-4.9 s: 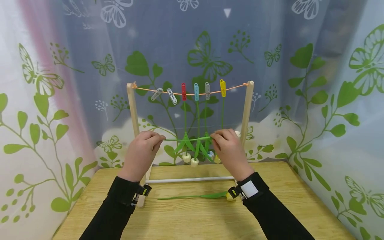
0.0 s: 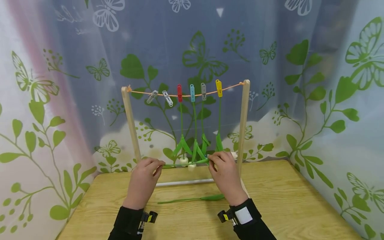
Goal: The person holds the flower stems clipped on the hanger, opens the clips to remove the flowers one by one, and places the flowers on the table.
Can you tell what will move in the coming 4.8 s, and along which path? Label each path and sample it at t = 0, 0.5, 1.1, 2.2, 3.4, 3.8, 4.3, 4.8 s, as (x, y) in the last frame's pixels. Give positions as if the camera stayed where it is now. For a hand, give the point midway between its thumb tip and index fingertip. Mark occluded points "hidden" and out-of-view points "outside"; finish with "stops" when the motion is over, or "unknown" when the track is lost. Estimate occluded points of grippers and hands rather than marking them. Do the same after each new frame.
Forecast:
pale pink tulip: (193, 163) (193, 165) (194, 168) (192, 174) (192, 180) (192, 181) (192, 183) (192, 184)
left hand: (165, 163) (166, 166) (167, 168) (168, 174) (169, 178) (169, 179) (169, 181) (169, 183)
right hand: (208, 158) (208, 159) (207, 162) (206, 167) (206, 171) (206, 173) (206, 175) (206, 177)

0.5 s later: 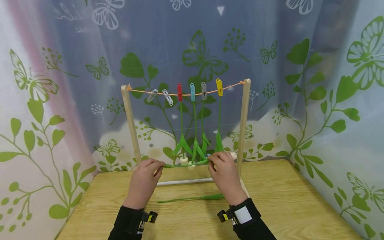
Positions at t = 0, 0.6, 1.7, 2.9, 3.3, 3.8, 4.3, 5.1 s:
pale pink tulip: (193, 165) (194, 168) (192, 174) (192, 179) (192, 180) (192, 183) (192, 184) (191, 189)
left hand: (166, 165) (167, 167) (168, 173) (169, 177) (169, 178) (169, 180) (169, 182) (169, 187)
right hand: (208, 159) (207, 162) (206, 166) (206, 171) (206, 172) (206, 174) (206, 176) (205, 181)

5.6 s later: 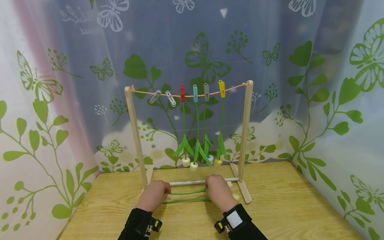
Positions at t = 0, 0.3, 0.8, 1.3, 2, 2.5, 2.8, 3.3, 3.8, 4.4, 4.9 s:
left hand: (171, 190) (171, 191) (171, 192) (172, 194) (172, 194) (172, 193) (171, 193) (174, 192) (177, 187) (178, 178) (179, 162)
right hand: (207, 185) (207, 186) (209, 187) (209, 189) (209, 190) (209, 191) (209, 191) (202, 187) (197, 181) stops

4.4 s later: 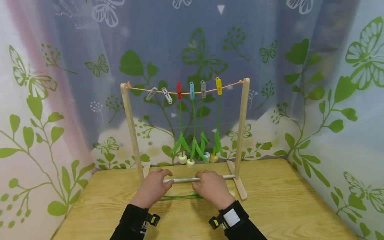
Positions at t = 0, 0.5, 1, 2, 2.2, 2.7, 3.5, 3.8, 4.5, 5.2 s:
left hand: (175, 175) (176, 159) (175, 139) (181, 115) (182, 113) (183, 109) (183, 107) (183, 108) stops
right hand: (194, 177) (195, 178) (194, 179) (192, 182) (192, 183) (191, 186) (191, 189) (191, 189) (190, 185) (198, 164)

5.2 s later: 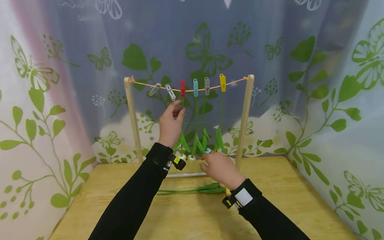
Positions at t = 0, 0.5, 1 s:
right hand: (200, 161) (200, 119) (193, 96)

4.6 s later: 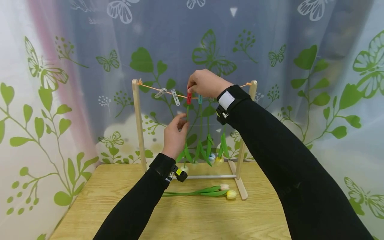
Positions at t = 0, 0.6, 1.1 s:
red clothespin: (189, 98) (189, 90) (189, 95)

